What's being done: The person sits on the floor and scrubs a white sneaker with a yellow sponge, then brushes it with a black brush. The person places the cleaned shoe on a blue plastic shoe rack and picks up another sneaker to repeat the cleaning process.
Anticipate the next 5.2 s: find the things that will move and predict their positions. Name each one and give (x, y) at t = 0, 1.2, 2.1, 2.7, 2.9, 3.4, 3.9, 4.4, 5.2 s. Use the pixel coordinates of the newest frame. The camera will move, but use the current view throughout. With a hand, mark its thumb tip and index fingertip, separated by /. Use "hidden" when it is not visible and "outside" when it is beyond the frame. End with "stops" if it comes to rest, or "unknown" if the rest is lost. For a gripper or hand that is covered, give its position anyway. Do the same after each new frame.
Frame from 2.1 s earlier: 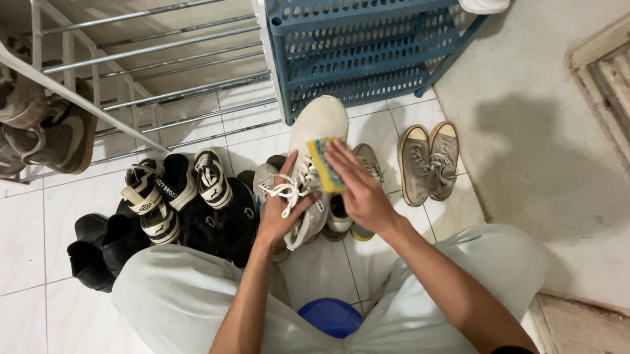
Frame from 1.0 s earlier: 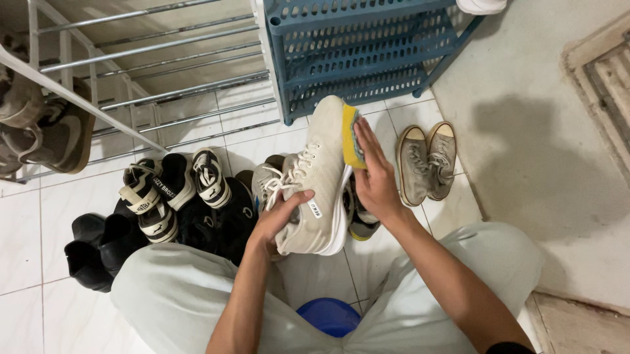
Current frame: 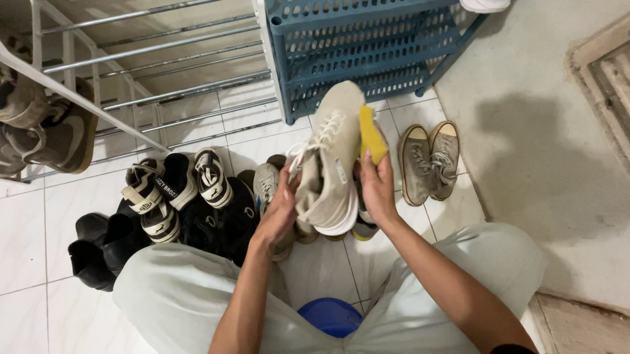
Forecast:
off-white lace-up sneaker: (330, 159) (326, 165) (319, 161) (318, 164) (318, 151) (317, 157) (307, 148) stops
yellow sponge: (371, 135) (363, 132) (334, 160) (340, 152) (316, 182) (367, 131) (356, 146) (320, 179) (324, 171)
left hand: (286, 193)/(293, 158) (305, 194)/(302, 177) (291, 183)/(288, 177) (292, 186)/(291, 176) (288, 185)/(288, 178) (280, 181)/(289, 167) (273, 178)/(272, 149) (272, 176)/(268, 153) (288, 175)/(275, 152)
right hand: (367, 152)/(372, 126) (366, 157)/(361, 119) (342, 183)/(332, 148) (350, 171)/(343, 138) (328, 198)/(310, 172) (377, 159)/(371, 119) (363, 165)/(359, 140) (337, 195)/(323, 168) (341, 190)/(332, 171)

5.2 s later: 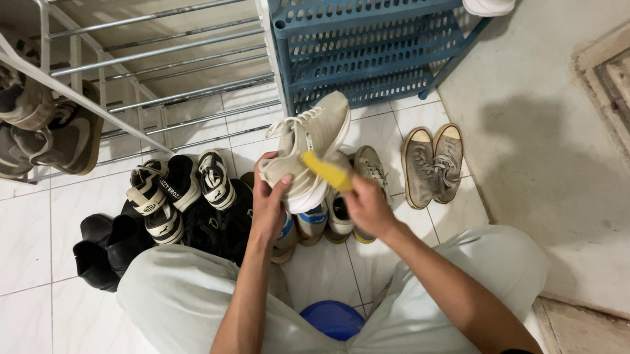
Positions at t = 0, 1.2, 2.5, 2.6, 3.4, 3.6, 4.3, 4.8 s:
yellow sponge: (326, 171) (323, 172) (330, 167) (327, 171) (319, 179) (337, 157) (321, 167) (321, 169)
left hand: (290, 176)/(277, 153) (306, 179)/(289, 154) (309, 179)/(284, 148) (307, 177)/(282, 148) (306, 178)/(279, 149) (310, 179)/(282, 149) (315, 183)/(291, 151) (311, 181)/(290, 150)
right hand: (343, 190)/(334, 172) (335, 193)/(326, 163) (338, 184)/(332, 156) (338, 189)/(331, 160) (336, 195)/(327, 167) (345, 174)/(340, 147) (339, 182)/(315, 160) (344, 181)/(315, 160)

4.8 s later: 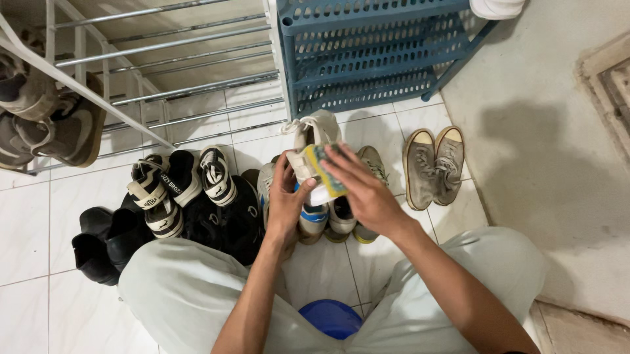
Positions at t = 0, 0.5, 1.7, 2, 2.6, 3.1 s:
off-white lace-up sneaker: (311, 149) (313, 158) (329, 155) (327, 149) (326, 147) (320, 154)
yellow sponge: (327, 169) (352, 149) (355, 149) (318, 185) (323, 181) (340, 165)
left hand: (316, 181)/(295, 150) (321, 181)/(302, 148) (336, 190)/(301, 151) (322, 182)/(296, 150) (324, 189)/(297, 154) (332, 196)/(303, 156)
right hand: (349, 182)/(321, 161) (363, 168)/(357, 137) (359, 175)/(359, 139) (330, 198)/(314, 175) (334, 197)/(311, 175) (348, 179)/(331, 156)

